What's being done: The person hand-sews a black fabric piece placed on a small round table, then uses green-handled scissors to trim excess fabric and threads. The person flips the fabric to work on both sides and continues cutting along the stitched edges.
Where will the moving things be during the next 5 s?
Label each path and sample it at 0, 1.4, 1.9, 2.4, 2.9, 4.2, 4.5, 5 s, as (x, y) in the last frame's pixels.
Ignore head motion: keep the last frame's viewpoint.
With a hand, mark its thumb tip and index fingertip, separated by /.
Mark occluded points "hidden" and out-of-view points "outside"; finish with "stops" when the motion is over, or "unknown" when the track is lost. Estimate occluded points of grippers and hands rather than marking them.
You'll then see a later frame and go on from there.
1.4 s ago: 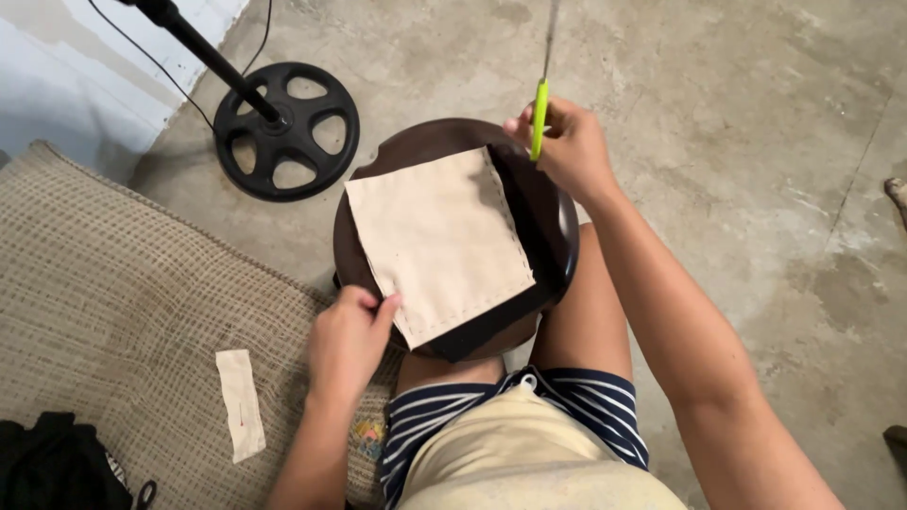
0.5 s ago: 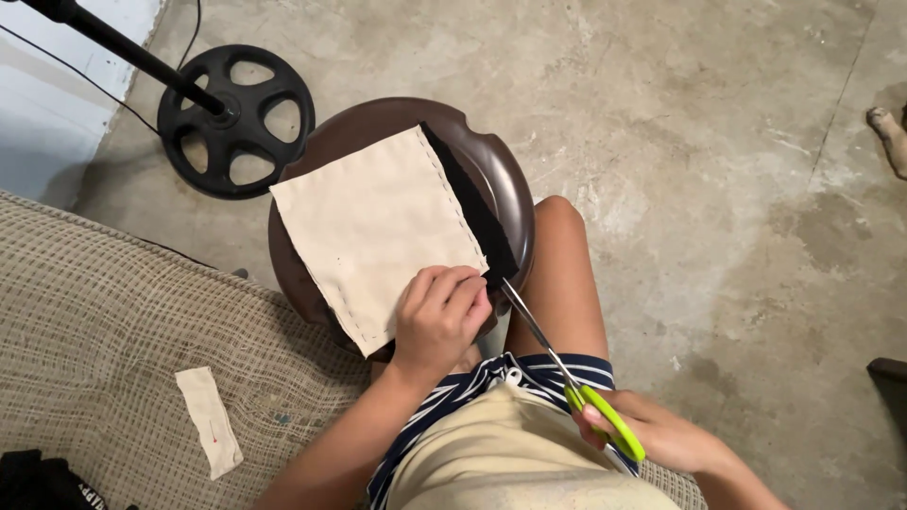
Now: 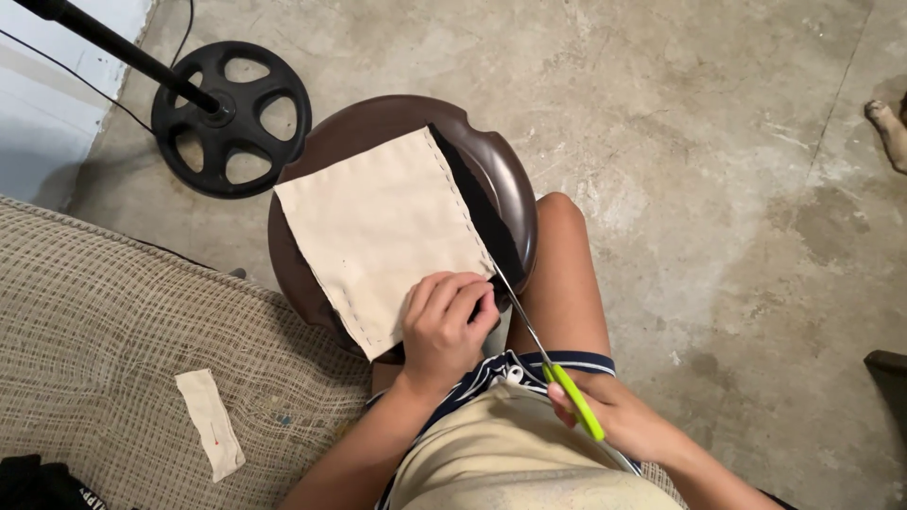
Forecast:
green-handled scissors: (550, 366) (543, 358) (534, 350) (537, 354) (540, 355) (527, 326) (526, 316) (522, 306)
stitched cream and black fabric square: (388, 235) (398, 240) (402, 243) (399, 245) (401, 242) (411, 246) stops
left hand: (486, 295)/(485, 286) (504, 311)/(496, 279) (497, 299)/(497, 281) (499, 300)/(494, 278) (505, 309)/(503, 285) (510, 319)/(507, 290) (511, 320)/(509, 293) (499, 313)/(506, 294)
right hand: (553, 386)/(567, 414) (538, 383)/(556, 416) (532, 366)/(540, 401) (536, 375)/(542, 408) (536, 375)/(554, 409) (523, 346)/(532, 380) (524, 336)/(528, 371) (516, 327)/(523, 361)

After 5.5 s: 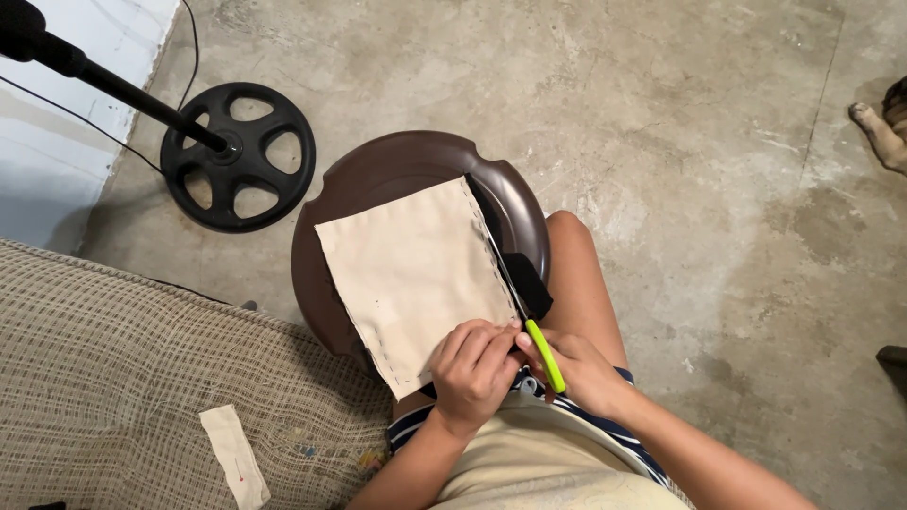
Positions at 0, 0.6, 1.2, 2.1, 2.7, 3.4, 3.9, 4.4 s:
green-handled scissors: (526, 319) (524, 322) (521, 318) (514, 311) (508, 305) (504, 299) stops
stitched cream and black fabric square: (419, 279) (421, 295) (419, 305) (420, 310) (417, 312) stops
left hand: (508, 342)/(512, 323) (466, 243)/(439, 166) (442, 238)/(446, 213) (442, 237)/(425, 192) (438, 238)/(416, 192) (445, 248)/(416, 204) (433, 229)/(400, 173) (428, 228)/(400, 179)
right hand: (523, 336)/(529, 371) (525, 343)/(518, 347) (519, 345)/(523, 348) (515, 337)/(522, 342) (504, 331)/(514, 342) (504, 322)/(520, 340) (498, 332)/(504, 330) (497, 331)/(516, 334)

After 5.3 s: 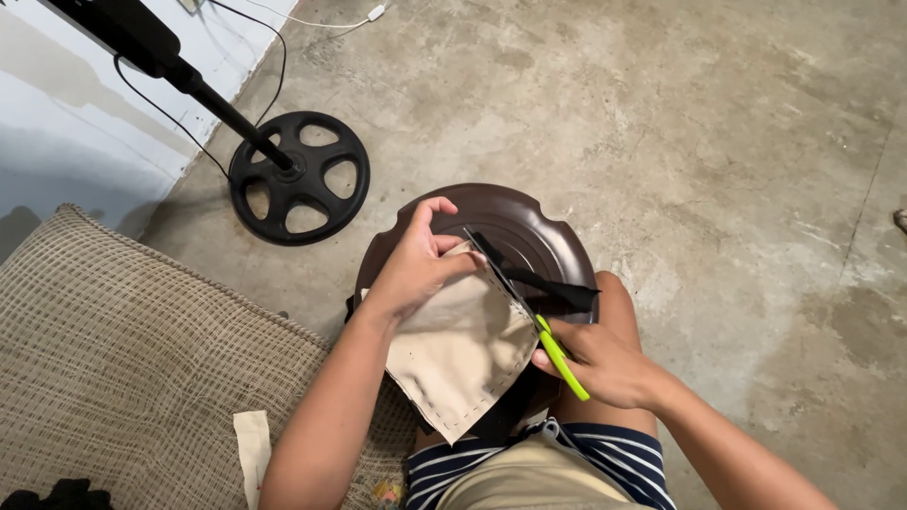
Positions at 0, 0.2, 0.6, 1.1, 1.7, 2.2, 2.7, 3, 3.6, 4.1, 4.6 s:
green-handled scissors: (536, 319) (533, 317) (535, 318) (522, 301) (507, 280) (541, 292) (540, 294) (527, 280) (533, 286) (533, 310) (527, 303)
stitched cream and black fabric square: (456, 343) (456, 343) (455, 343) (452, 342) (449, 343) (447, 329) (445, 323) (445, 316) (444, 314) (450, 348) (453, 354)
left hand: (477, 259)/(456, 213) (478, 257)/(456, 211) (477, 259)/(457, 212) (471, 257)/(449, 207) (458, 251)/(435, 201) (452, 228)/(415, 173) (455, 214)/(457, 165) (460, 205)/(473, 164) (444, 242)/(436, 203) (449, 272)/(453, 265) (452, 266)/(457, 265)
right hand: (529, 353)/(547, 356) (528, 351)/(549, 358) (531, 352)/(551, 358) (521, 328)/(540, 337) (505, 301)/(520, 318) (542, 317)/(573, 340) (545, 325)/(566, 320) (524, 304)/(557, 315) (541, 303)/(562, 330) (538, 343)/(556, 347) (533, 338)/(549, 337)

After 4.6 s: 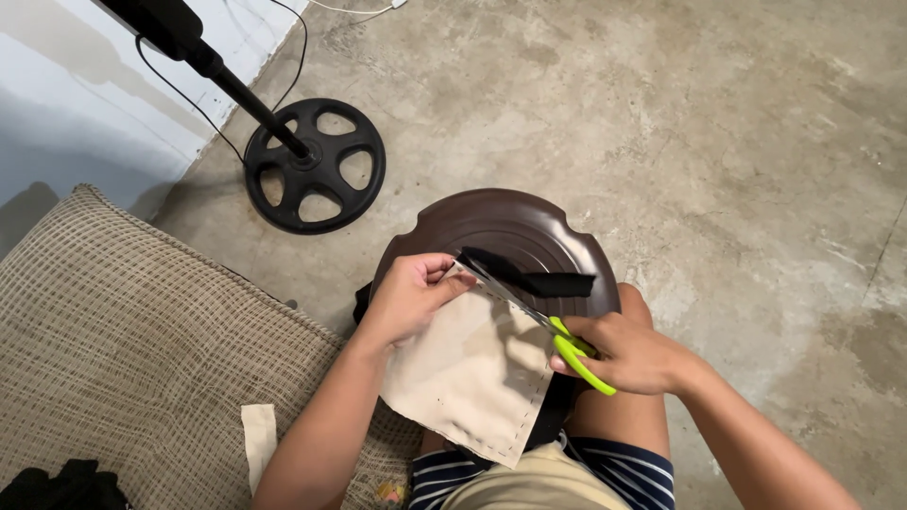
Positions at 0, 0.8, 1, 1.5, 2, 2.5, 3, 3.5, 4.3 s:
green-handled scissors: (547, 323) (547, 317) (539, 313) (530, 305) (516, 290) (592, 229) (583, 186) (311, 441) (590, 317)
stitched cream and black fabric square: (466, 368) (467, 371) (470, 371) (473, 375) (478, 375) (471, 340) (447, 348) (447, 348) (452, 310)
black fabric strip: hidden hidden hidden hidden (537, 283) (579, 259) (520, 263) outside outside
left hand: (471, 278)/(476, 277) (476, 281)/(478, 275) (481, 283)/(481, 278) (482, 283)/(483, 281) (479, 279)/(478, 278) (459, 241)/(460, 201) (498, 247)/(519, 225) outside (419, 299)/(361, 255)
right hand: (551, 361)/(567, 359) (551, 349)/(575, 350) (546, 343)/(561, 342) (533, 333)/(553, 335) (524, 315)/(525, 319) (572, 281)/(602, 274) (529, 240)/(555, 234) (304, 466)/(355, 446) (553, 349)/(578, 349)

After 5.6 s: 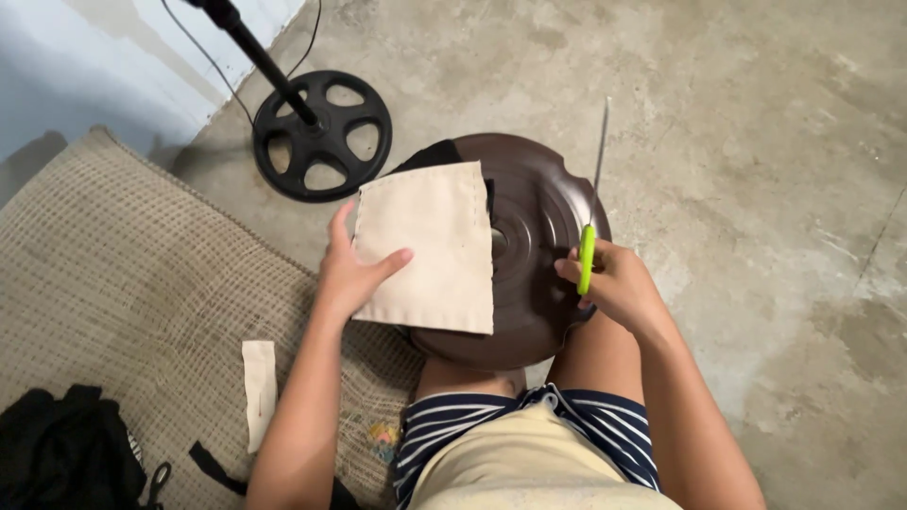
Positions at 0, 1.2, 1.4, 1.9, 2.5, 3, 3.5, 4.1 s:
green-handled scissors: (591, 227) (595, 226) (643, 257) (649, 295) (612, 280) (603, 268) (583, 256) (576, 256)
stitched cream and black fabric square: (425, 249) (478, 279) (477, 291) (484, 290) (481, 288) (481, 286) stops
left hand: (405, 250)/(347, 198) (461, 220)/(476, 202) (504, 222)/(523, 208) (524, 209)/(523, 208) (520, 217)/(527, 215) (523, 212)/(521, 208) (525, 208)/(524, 205) (531, 199)/(528, 193)
right hand: (558, 266)/(567, 268) (587, 255)/(591, 244) (647, 281)/(645, 271) (650, 321)/(667, 325) (622, 302)/(628, 304) (613, 293)/(619, 295) (593, 275)/(596, 279) (581, 276)/(581, 264)

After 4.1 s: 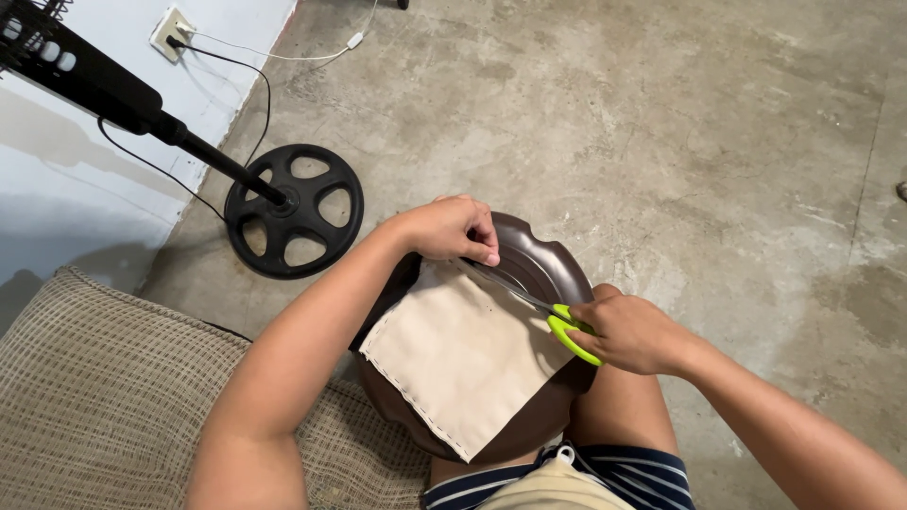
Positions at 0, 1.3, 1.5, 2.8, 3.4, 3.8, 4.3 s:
green-handled scissors: (551, 310) (582, 271) (563, 298) (551, 307) (536, 303) (536, 307) (518, 311)
stitched cream and black fabric square: (463, 358) (478, 374) (481, 372) (483, 375) (493, 383) (495, 388) (499, 397)
left hand: (493, 264)/(490, 255) (419, 285)/(419, 278) (417, 293)/(430, 288) (437, 315)/(443, 286) (444, 328)/(448, 296) (444, 333)/(449, 298) (449, 345)/(457, 306)
right hand: (560, 334)/(559, 314) (578, 295)/(584, 289) (584, 321)/(572, 316) (571, 327)/(562, 321) (563, 315)/(551, 315) (568, 317)/(549, 320) (546, 329)/(542, 328)

